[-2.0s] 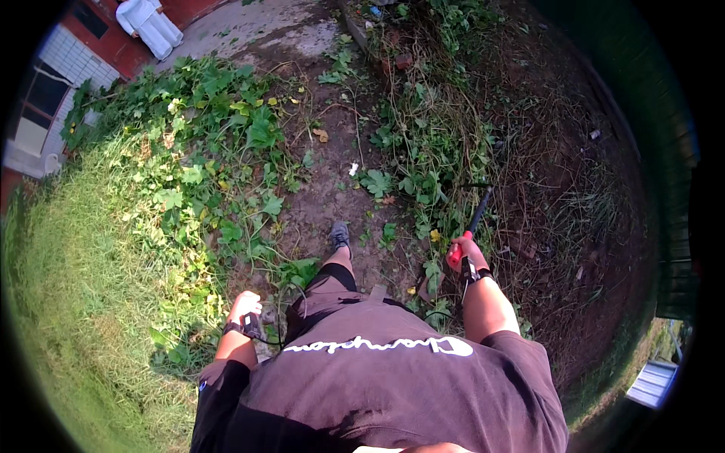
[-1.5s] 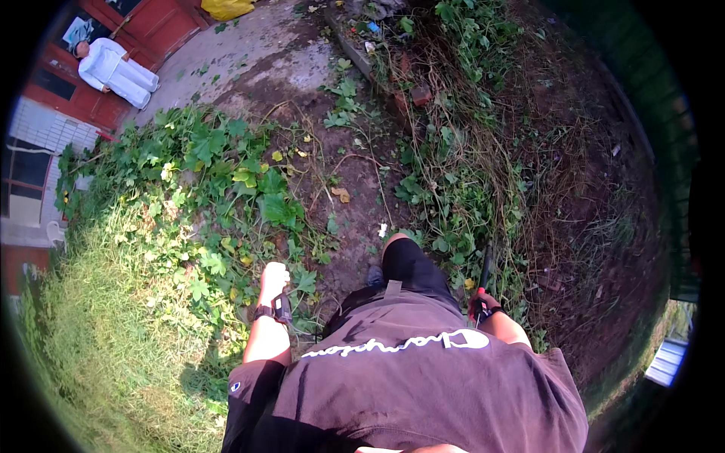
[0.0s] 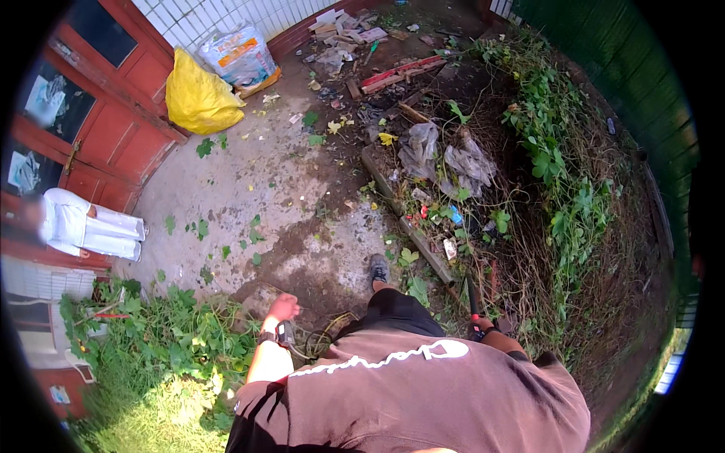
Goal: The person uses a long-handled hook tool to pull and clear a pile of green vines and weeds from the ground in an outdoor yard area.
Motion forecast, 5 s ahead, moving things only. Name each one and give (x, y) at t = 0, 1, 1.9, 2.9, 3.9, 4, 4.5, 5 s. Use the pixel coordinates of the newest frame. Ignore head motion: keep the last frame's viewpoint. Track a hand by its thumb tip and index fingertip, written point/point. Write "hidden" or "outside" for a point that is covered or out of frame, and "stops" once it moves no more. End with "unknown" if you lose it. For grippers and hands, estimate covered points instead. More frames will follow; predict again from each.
black sickle with red grip: (473, 306) (398, 146) (389, 77) (449, 26) (516, 8) (526, 11) (531, 18) (526, 11)
left hand: (296, 303)/(297, 304) (261, 77)/(263, 80) (287, 50)/(287, 53) outside outside outside outside outside
right hand: (467, 321)/(468, 324) (390, 165)/(391, 170) (380, 79)/(378, 78) (441, 26)/(434, 26) (506, 8)/(502, 7) (519, 12)/(515, 12) (523, 16)/(523, 17) (515, 11)/(516, 11)

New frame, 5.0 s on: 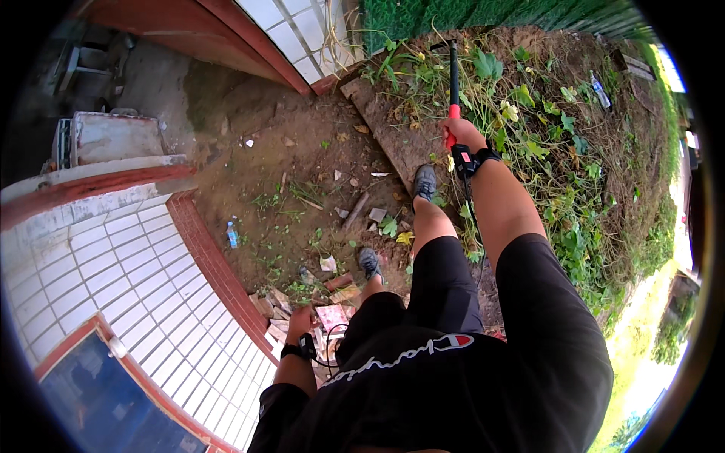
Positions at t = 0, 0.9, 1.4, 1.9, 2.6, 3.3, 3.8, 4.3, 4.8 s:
black sickle with red grip: (454, 91) (447, 136) (447, 127) (438, 95) (442, 143) (465, 222) (473, 193) (489, 109) (540, 147)
tangle of green leafy vines: (489, 96) (482, 131) (484, 123) (483, 108) (483, 133) (494, 173) (509, 159) (517, 118) (533, 126)
left hand: (311, 302)/(313, 309) (308, 340)/(301, 333) (303, 315)/(304, 320) (309, 320)/(311, 322) (308, 340)/(305, 331) (303, 315)/(305, 313) (298, 314)/(299, 314) (314, 270)/(313, 273) (402, 170)/(400, 175)
right hand: (440, 125)/(445, 128) (433, 173)/(435, 177) (429, 148)/(431, 152) (419, 113)/(423, 118) (433, 180)/(438, 188) (441, 250)/(442, 257) (472, 230)/(466, 238) (496, 143)/(500, 150) (559, 179)/(560, 184)

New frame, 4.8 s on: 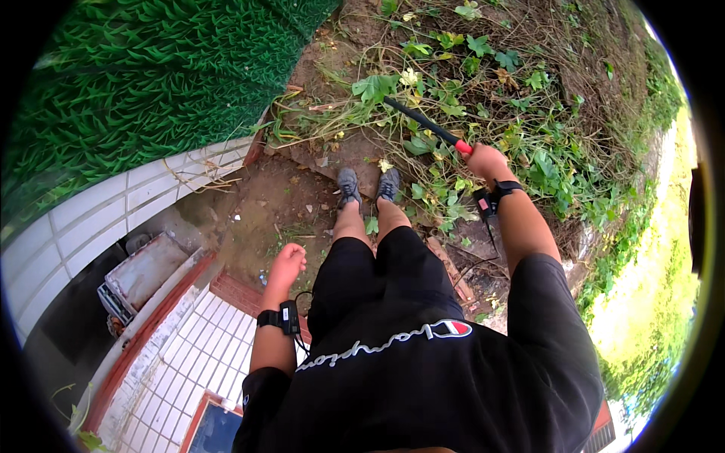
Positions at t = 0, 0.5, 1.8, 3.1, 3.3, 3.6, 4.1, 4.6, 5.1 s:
black sickle with red grip: (435, 128) (465, 119) (537, 227) (470, 124) (452, 87) (438, 118) (450, 178) (449, 115) (447, 131)
tangle of green leafy vines: (417, 111) (446, 107) (506, 158) (498, 132) (483, 113) (475, 119) (481, 141) (478, 131) (474, 131)
left hand: (303, 252)/(305, 254) (280, 223)/(283, 224) unknown
right hand: (468, 154)/(478, 152) (500, 160)/(512, 165) (528, 249)/(520, 261) (469, 165)/(463, 176) (450, 116)/(444, 132) (442, 152)/(445, 163) (458, 224)/(460, 231) (449, 146)/(448, 161) (449, 164)/(449, 174)

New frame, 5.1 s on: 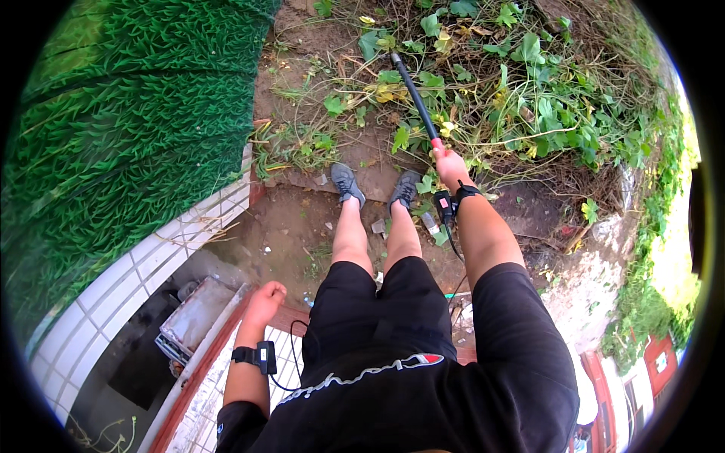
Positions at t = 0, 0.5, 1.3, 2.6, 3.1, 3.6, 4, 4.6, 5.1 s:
black sickle with red grip: (423, 111) (422, 107) (424, 102) (404, 82) (409, 83) (399, 86) (403, 115) (449, 170) (465, 162)
tangle of green leafy vines: (453, 100) (454, 103) (454, 107) (437, 81) (444, 87) (444, 82) (445, 90) (465, 124) (469, 141)
left hand: (281, 294)/(283, 294) (286, 288)/(288, 287) (300, 270)/(302, 270) (275, 300)/(277, 301) (266, 281)/(268, 280) (271, 275)/(274, 277) (248, 251)/(251, 252) (262, 248)/(266, 249) (285, 279)/(288, 282)
right hand: (435, 148)/(442, 158) (434, 150)/(440, 158) (435, 149)/(436, 158) (431, 112)/(445, 115) (433, 112)/(445, 115) (426, 121)/(430, 114) (435, 168)/(442, 165) (474, 231)/(477, 221) (475, 221)/(478, 216)

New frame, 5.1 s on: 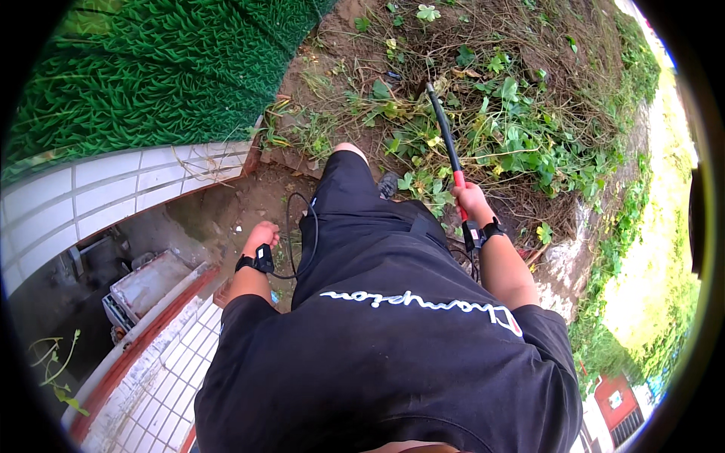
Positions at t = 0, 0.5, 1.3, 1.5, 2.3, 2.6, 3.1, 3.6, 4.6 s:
black sickle with red grip: (450, 147) (409, 121) (414, 132) (434, 151) (436, 133) (426, 137) (425, 128) (372, 62) (415, 120)
tangle of green leafy vines: (455, 130) (435, 116) (448, 120) (458, 131) (463, 123) (458, 120) (454, 117) (428, 98) (438, 104)
left hand: (278, 226)/(279, 229) (283, 224)/(286, 226) (286, 175)/(288, 177) (295, 209)/(297, 211) (305, 256)/(307, 259) (306, 275)/(308, 277) (307, 236)/(310, 239) (306, 241)/(309, 244) (307, 223)/(310, 226)
right hand: (452, 191)/(454, 190) (424, 157)/(431, 159) (432, 166)/(435, 163) (457, 194)/(462, 190) (445, 158)/(450, 169) (436, 167)/(441, 175) (442, 172)/(446, 169) (380, 108)/(383, 108) (417, 159)/(421, 158)

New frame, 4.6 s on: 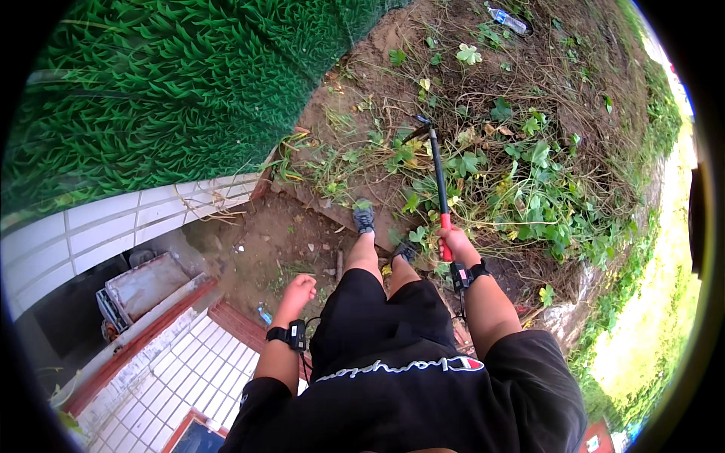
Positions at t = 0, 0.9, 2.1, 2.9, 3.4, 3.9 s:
black sickle with red grip: (441, 187) (466, 224) (388, 97) (387, 112) (387, 95) (385, 90)
tangle of green leafy vines: (470, 179) (498, 217) (426, 124) stops
left hand: (312, 281)/(315, 284) (324, 273)/(327, 275) (289, 282)/(292, 284) (301, 285)/(303, 287) (296, 282)/(298, 283) (301, 277)/(303, 279)
right hand: (436, 231)/(440, 230) (462, 269)/(465, 266) (385, 129)/(379, 138) (396, 141)/(389, 154) (393, 110)/(387, 121) (388, 99)/(384, 110)

